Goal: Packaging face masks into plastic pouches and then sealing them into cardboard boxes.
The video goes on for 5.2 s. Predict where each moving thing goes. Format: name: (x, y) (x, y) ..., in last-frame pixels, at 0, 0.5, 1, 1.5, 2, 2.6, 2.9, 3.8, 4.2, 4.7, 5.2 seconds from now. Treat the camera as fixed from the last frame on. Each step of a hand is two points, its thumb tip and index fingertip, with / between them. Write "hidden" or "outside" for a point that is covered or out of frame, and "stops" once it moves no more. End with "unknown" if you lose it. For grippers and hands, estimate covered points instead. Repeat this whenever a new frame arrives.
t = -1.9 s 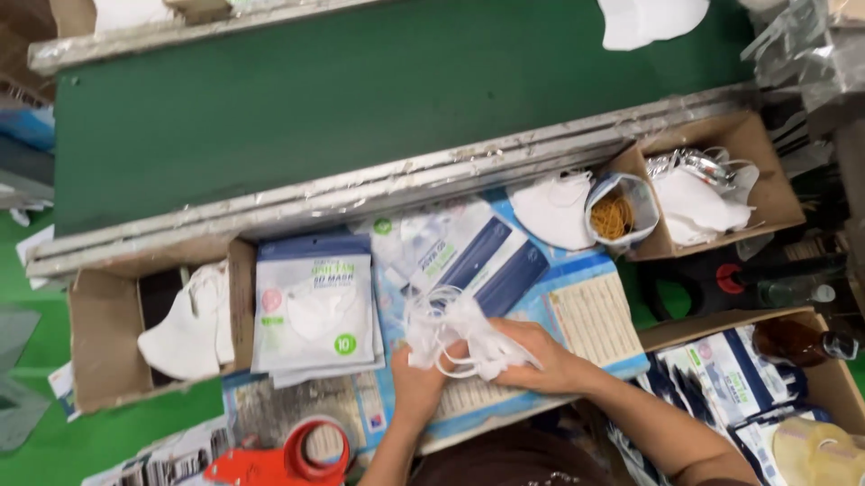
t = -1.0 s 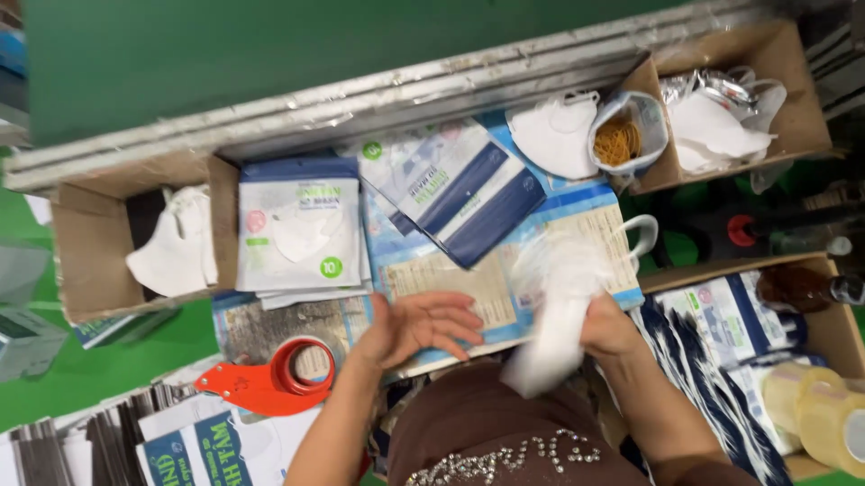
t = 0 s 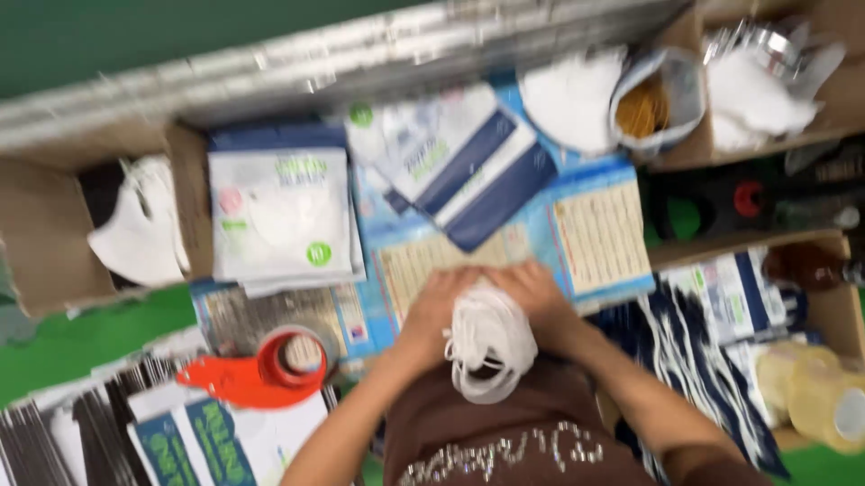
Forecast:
stack of white face masks: (487, 337) (563, 185) (560, 200) (564, 213) (529, 283) hidden hidden hidden hidden hidden hidden
white and blue mask pouch: (435, 149) (429, 143) (436, 152) (447, 177) (475, 260) (511, 306) (492, 290) (485, 306) (297, 202) (215, 251) (215, 251)
printed white cardboard box: (230, 439) (230, 439) (230, 439) (230, 439) (230, 439) (230, 439) (230, 439) (230, 439) (230, 439) (230, 439) (277, 481)
left hand: (478, 317)/(479, 273) (452, 179)/(449, 165) (460, 180)/(460, 168) (500, 232)/(499, 222) (532, 309)/(521, 280) (509, 293)/(507, 282) (484, 270)/(479, 265) (468, 289)/(463, 272) (314, 228)/(249, 195) (261, 281)/(207, 258) outside
right hand: (497, 310)/(491, 266) (534, 200)/(522, 185) (523, 214)/(522, 189) (517, 235)/(519, 206) (523, 291)/(518, 271) (530, 290)/(523, 266) (523, 303)/(527, 302) (549, 305)/(549, 305) (518, 262)/(504, 254) (447, 340)/(442, 326) (369, 454)/(361, 429)

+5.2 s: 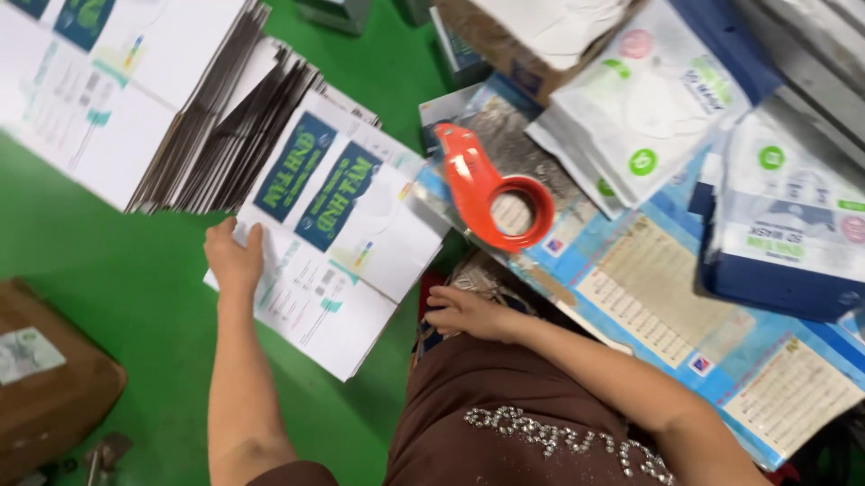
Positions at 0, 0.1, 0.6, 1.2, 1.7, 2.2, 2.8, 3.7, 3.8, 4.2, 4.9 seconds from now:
printed white cardboard box: (331, 243) (332, 244) (327, 244) (289, 242) (233, 297) (271, 276) (273, 257) (307, 222) (327, 221) (334, 229) (318, 281)
red tape dispenser: (493, 196) (493, 196) (493, 196) (493, 196) (493, 196) (493, 196) (493, 196) (518, 196) (531, 189) (507, 175) (381, 222)
left hand: (261, 225)/(239, 220) (268, 230)/(237, 226) (242, 233)/(222, 222) (286, 322)/(287, 279) (210, 320)/(165, 279) (356, 341)/(324, 251) (337, 275)/(306, 216) (300, 155)/(254, 172) (300, 156)/(257, 186) (309, 161)/(278, 197) (232, 210)/(284, 223)
right hand: (437, 316)/(433, 291) (420, 306)/(419, 290) (416, 288)/(412, 285) (353, 237)/(366, 165) (396, 237)/(365, 155) (407, 212)/(365, 161) (392, 213)/(360, 166) (499, 253)/(518, 218) (508, 249)/(535, 207) (560, 211)/(546, 170) (432, 249)/(425, 196)

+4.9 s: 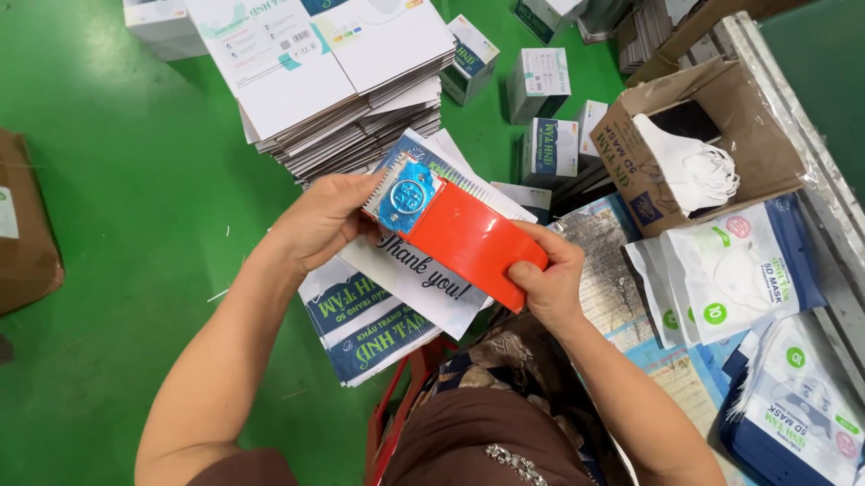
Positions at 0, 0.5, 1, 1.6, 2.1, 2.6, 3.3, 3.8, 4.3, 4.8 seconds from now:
printed white cardboard box: (432, 250) (432, 250) (432, 250) (417, 218) (433, 196) (386, 185) (442, 175) hidden hidden hidden
red tape dispenser: (459, 232) (465, 226) (459, 229) (450, 222) (510, 275) (572, 236) (572, 236) (556, 223) (590, 249) (590, 249)
left hand: (372, 161)/(397, 192) (382, 169)/(393, 175) (335, 129)/(336, 138) (369, 158)/(356, 182) (374, 183)/(359, 178) (320, 171)/(323, 186) (175, 160)/(201, 165) unknown
right hand: (512, 264)/(506, 227) (512, 259)/(509, 224) (485, 241)/(489, 207) (480, 236)/(483, 206) (483, 323)/(496, 288) (492, 284)/(541, 225) (412, 313)/(382, 282) (579, 230)/(579, 200) outside (784, 479)/(809, 447)

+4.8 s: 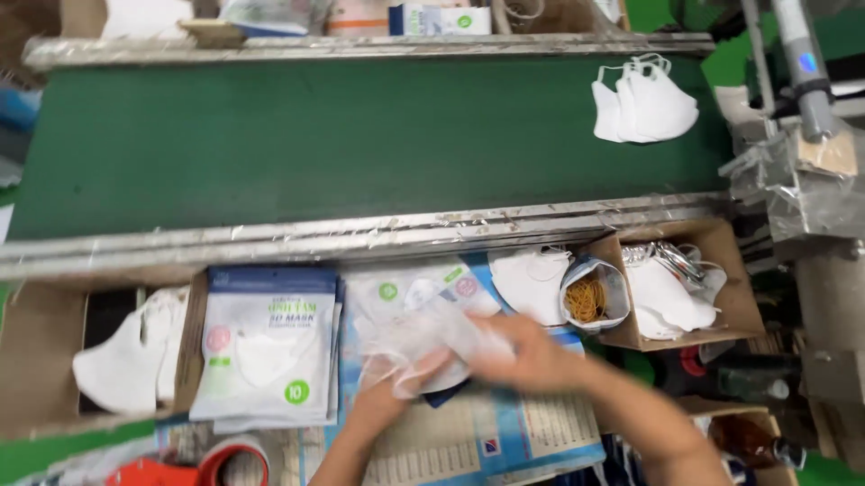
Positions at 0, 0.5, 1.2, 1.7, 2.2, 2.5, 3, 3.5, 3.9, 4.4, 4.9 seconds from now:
stack of white face masks: (430, 344) (542, 455) (504, 448) (554, 388) (531, 383) (536, 408) (490, 468) hidden hidden hidden hidden
white and blue mask pouch: (419, 300) (419, 300) (419, 300) (428, 308) (454, 326) (443, 337) (428, 442) outside outside (458, 475) (423, 477)
left hand: (442, 366)/(413, 317) outside/(428, 421) (463, 444)/(462, 426) (460, 358)/(460, 359) (475, 369)/(474, 366) (481, 393)/(480, 391) outside/(480, 481) outside/(463, 459) outside/(459, 470) (447, 448)/(432, 446) (404, 445)/(403, 432)
right hand: (479, 368)/(464, 322) (511, 480)/(495, 435) (499, 451)/(481, 425) (519, 390)/(511, 371) (501, 382)/(496, 356) (489, 401)/(485, 378) (490, 472)/(482, 437) (483, 483)/(478, 458) outside/(470, 474) outside outside/(476, 485)

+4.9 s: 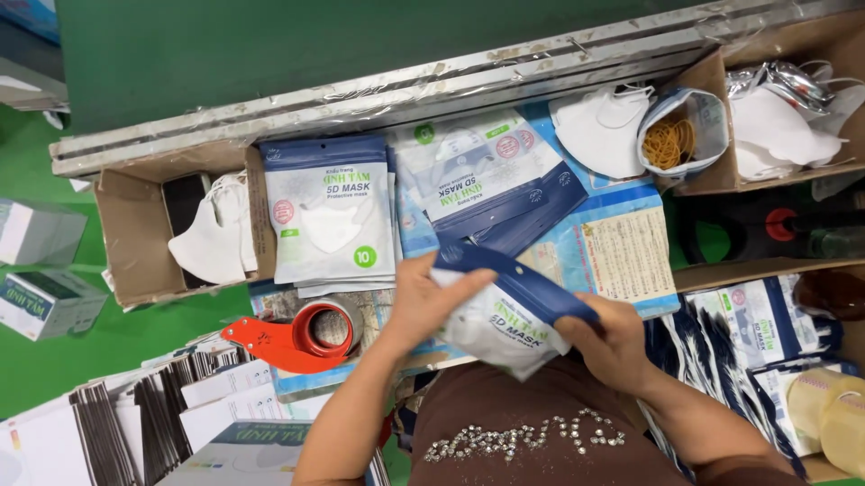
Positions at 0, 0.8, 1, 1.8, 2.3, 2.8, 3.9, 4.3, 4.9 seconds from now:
white and blue mask pouch: (507, 311) (344, 202) hidden hidden hidden hidden hidden hidden hidden
stack of filled mask pouches: (335, 219) (346, 205) (373, 231) (432, 278) outside outside hidden hidden hidden
stack of white face masks: hidden hidden hidden hidden hidden hidden outside outside (556, 319)
left hand: (487, 281)/(486, 271) (319, 197)/(287, 189) (357, 265)/(323, 229) (394, 309)/(405, 287) outside outside unknown
right hand: (559, 323)/(558, 322) (356, 234)/(378, 189) (424, 291)/(465, 192) (539, 319)/(517, 276) (545, 291)/(541, 279) (531, 299)/(530, 292) outside outside (559, 322)/(548, 285)

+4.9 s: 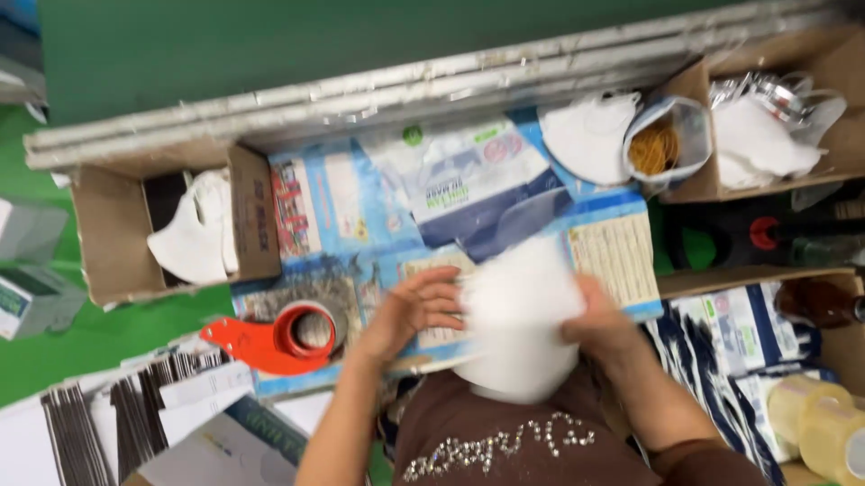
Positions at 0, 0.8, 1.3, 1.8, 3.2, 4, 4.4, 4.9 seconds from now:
stack of white face masks: (520, 321) (502, 351) (571, 224) (565, 232) (547, 310) hidden hidden hidden
white and blue mask pouch: (473, 182) (473, 182) (459, 167) (462, 167) (471, 302) (468, 298) (496, 315) (513, 321)
left hand: (449, 320)/(452, 286) (480, 354)/(484, 332) (458, 216)/(460, 201) (461, 216)/(461, 214) (536, 323)/(530, 306) (517, 308)/(510, 288) (502, 310)/(496, 280) (515, 308)/(507, 304)
right hand: (523, 324)/(512, 287) (492, 330)/(482, 277) (541, 240)/(532, 225) (529, 245)/(529, 223) (530, 308)/(525, 284) (517, 307)/(507, 295) (529, 310)/(520, 290) (523, 327)/(524, 322)

